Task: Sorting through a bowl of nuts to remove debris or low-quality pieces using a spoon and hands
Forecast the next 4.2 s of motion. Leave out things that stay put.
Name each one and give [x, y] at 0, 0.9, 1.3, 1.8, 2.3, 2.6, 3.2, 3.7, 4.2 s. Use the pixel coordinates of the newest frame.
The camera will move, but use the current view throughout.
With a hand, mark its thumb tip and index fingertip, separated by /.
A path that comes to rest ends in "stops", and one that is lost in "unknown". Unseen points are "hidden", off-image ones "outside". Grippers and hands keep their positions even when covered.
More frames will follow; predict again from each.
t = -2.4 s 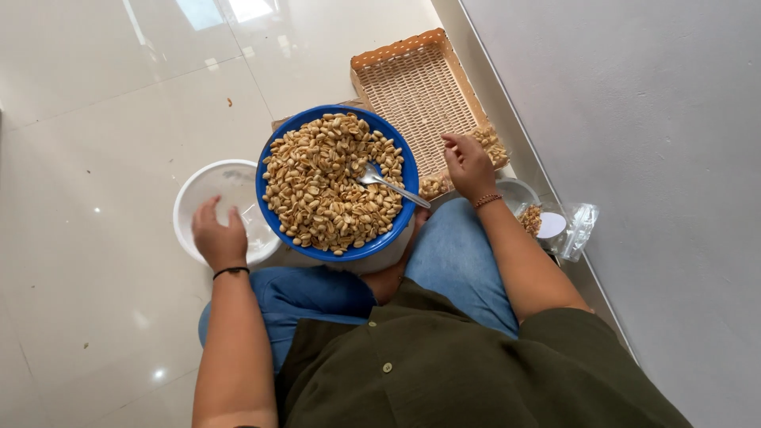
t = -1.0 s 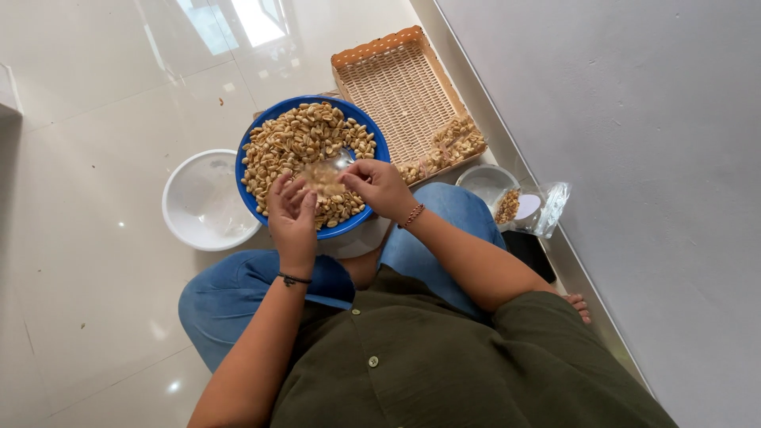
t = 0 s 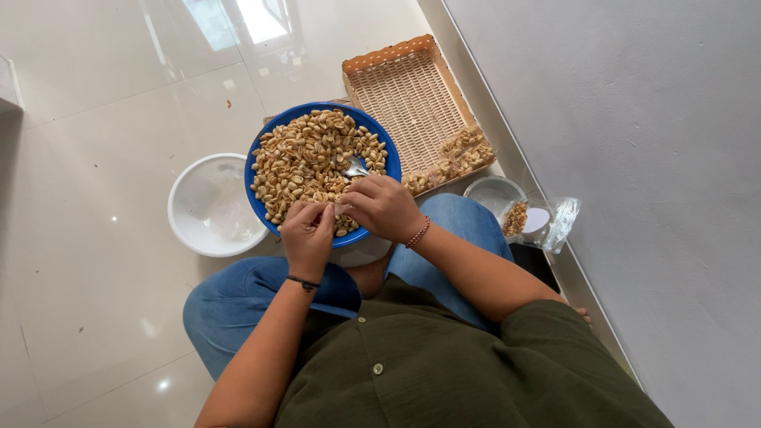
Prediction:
metal spoon: [366, 172] [366, 172] [366, 172] [366, 172] [367, 176] [373, 174] [369, 150] [383, 140] [380, 153]
small clear plastic pouch: [337, 209] [325, 194] [336, 211] [336, 216] [320, 217] [315, 217] [316, 222] [318, 222] [317, 214]
left hand: [327, 204]/[332, 207] [329, 216]/[327, 218] [347, 226]/[337, 192] [344, 219]/[341, 214] [332, 214]/[325, 210] [323, 214]/[315, 213] [327, 219]/[316, 217] [330, 218]/[319, 218] [326, 209]/[317, 212]
right hand: [340, 206]/[342, 199] [340, 208]/[327, 204] [346, 208]/[335, 203] [342, 221]/[336, 219] [380, 192]/[386, 175] [400, 194]/[399, 176] [387, 157]/[377, 152] [412, 137]/[399, 137] [410, 141]/[398, 144]

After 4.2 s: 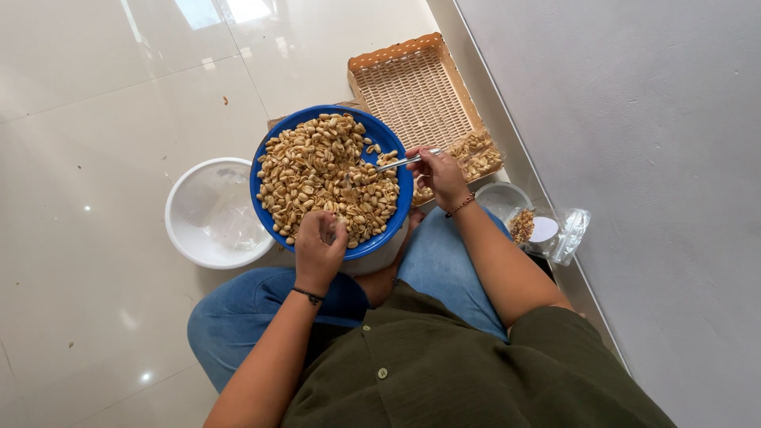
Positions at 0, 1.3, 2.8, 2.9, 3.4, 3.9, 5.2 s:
metal spoon: [395, 164] [365, 192] [402, 160] [406, 158] [384, 184] [374, 191] [365, 180]
small clear plastic pouch: [331, 227] [340, 203] [328, 210] [329, 209] [342, 206] [336, 194] [342, 186]
left hand: [340, 222]/[331, 225] [356, 202]/[341, 195] [343, 207]/[325, 201] [343, 206]/[327, 201] [352, 209]/[338, 199] [343, 196]/[329, 184] [348, 189]/[343, 179]
right hand: [423, 150]/[410, 153] [381, 181]/[370, 174] [431, 136]/[416, 144] [435, 134]/[418, 142] [401, 168]/[390, 173] [403, 182]/[384, 183] [352, 201]/[350, 177]

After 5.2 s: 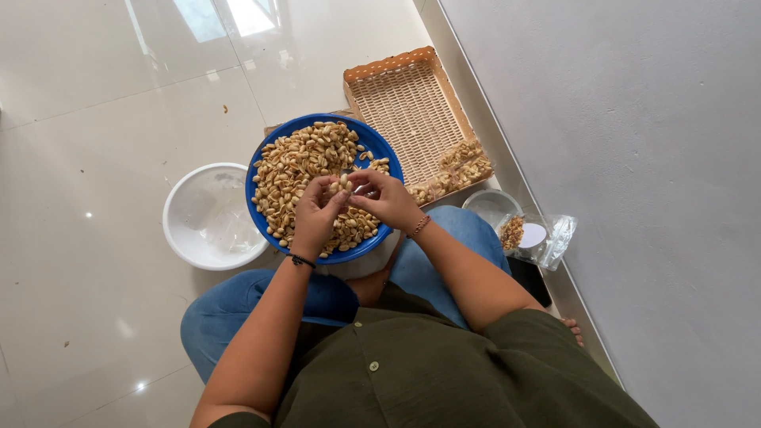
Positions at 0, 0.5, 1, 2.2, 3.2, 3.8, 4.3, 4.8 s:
small clear plastic pouch: [340, 188] [339, 195] [342, 201] [341, 202] [446, 146] [453, 159] stops
left hand: [345, 190]/[340, 181] [342, 196]/[342, 192] [346, 201]/[341, 194] [357, 212]/[349, 202] [295, 229]/[269, 209] [275, 219]/[251, 202] stops
right hand: [349, 202]/[348, 179] [349, 196]/[348, 188] [348, 196]/[345, 189] [348, 211]/[343, 179] [440, 140]/[446, 139] [440, 154]/[439, 146] [437, 157]/[437, 154] [439, 157]/[439, 159]

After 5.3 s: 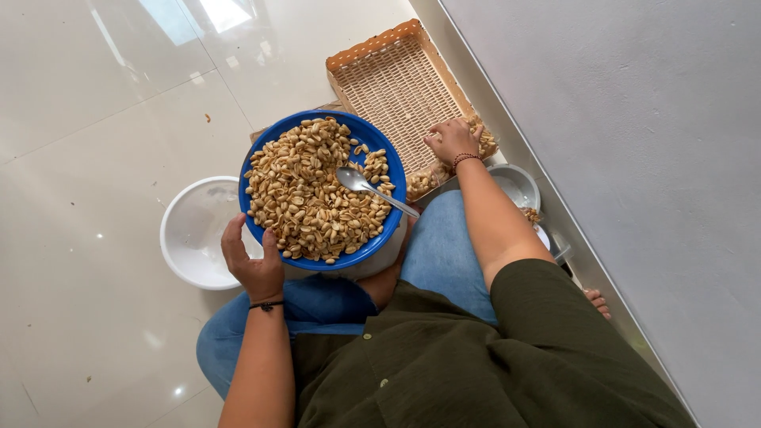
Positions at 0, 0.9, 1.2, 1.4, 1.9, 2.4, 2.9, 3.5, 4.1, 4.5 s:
clear plastic packet with white label and nut scraps: [542, 235] [542, 235] [542, 235] [542, 235] [542, 235] [542, 235] [542, 235] [552, 235] [559, 234] [562, 237]
left hand: [269, 228]/[243, 215] [269, 230]/[243, 215] [267, 229]/[242, 214] [231, 234]/[215, 223] [229, 227]/[214, 218] [244, 244]/[243, 236] [238, 246]/[238, 245] [214, 237]/[215, 237] [222, 232]/[223, 232] [222, 233]/[222, 233]
right hand: [426, 138]/[430, 133] [430, 134]/[430, 133] [429, 131]/[430, 131] [430, 127]/[430, 128] [427, 125]/[427, 128] [426, 129]/[425, 130] [428, 133]/[425, 132] [509, 190]/[506, 186] [510, 222]/[504, 217] [514, 232]/[513, 227]

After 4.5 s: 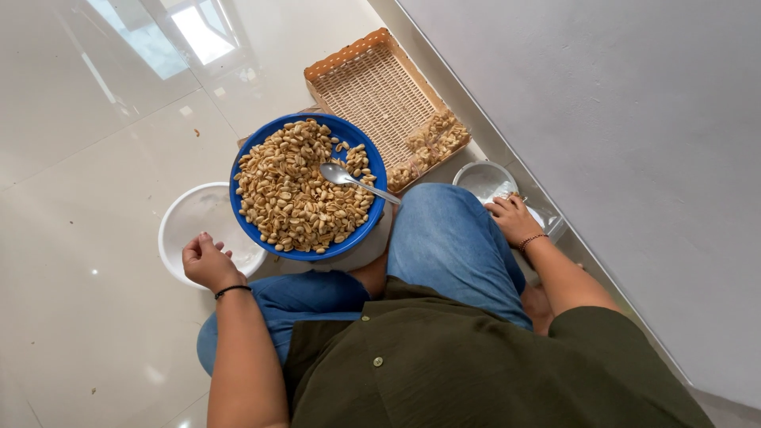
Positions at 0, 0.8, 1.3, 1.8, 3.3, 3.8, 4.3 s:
metal spoon: [357, 183] [357, 183] [357, 183] [357, 183] [357, 183] [345, 188] [333, 168]
small clear plastic pouch: [204, 237] [289, 202] [300, 211] [312, 214] [301, 223] [281, 228] [282, 231]
clear plastic packet with white label and nut scraps: [531, 219] [507, 224] stops
left hand: [202, 236]/[203, 237] [277, 211]/[280, 213] [314, 212]/[306, 217] [306, 214]/[310, 223] [316, 223]/[299, 207] [297, 222]/[280, 208] [301, 224]/[281, 211]
right hand: [490, 221]/[490, 217] [315, 201]/[298, 194] [315, 207]/[320, 208] [319, 205]/[320, 205] [317, 217]/[308, 201] [376, 212]/[381, 195] [347, 165]/[341, 158]

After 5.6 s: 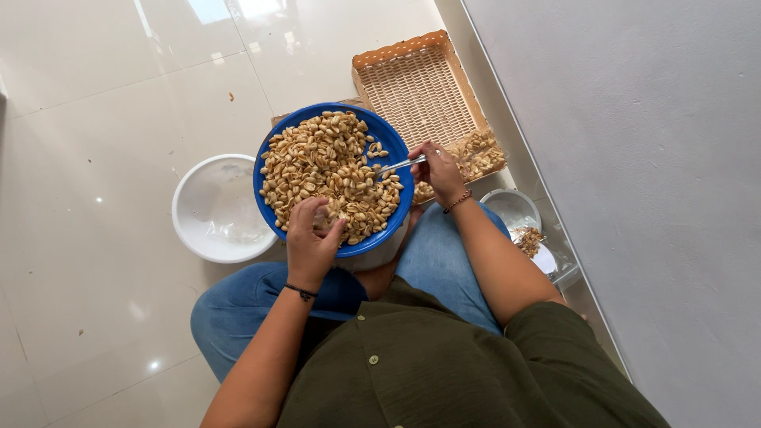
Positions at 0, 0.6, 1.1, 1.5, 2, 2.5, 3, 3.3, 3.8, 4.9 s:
metal spoon: [397, 166] [403, 164] [368, 185] [354, 184] [406, 145] [387, 166] [399, 158] [400, 159] [379, 187] [405, 163]
small clear plastic pouch: [325, 219] [331, 198] [348, 195] [336, 191] [327, 195] [329, 197] [333, 195] [336, 195] [348, 199] [342, 200]
left hand: [342, 218]/[325, 200] [344, 200]/[328, 181] [360, 203]/[347, 180] [352, 193]/[335, 173] [346, 196]/[326, 177] [347, 198]/[327, 178] [349, 199]/[328, 179] [351, 200]/[332, 181] [365, 205]/[347, 184] [358, 207]/[343, 182]
right hand: [428, 139]/[411, 155] [446, 131]/[426, 150] [376, 159]/[374, 179] [364, 175]/[368, 186] [424, 131]/[418, 142] [402, 142]/[392, 156] [438, 126]/[417, 143] [434, 130]/[412, 148] [391, 168]/[385, 188] [435, 143]/[420, 160]

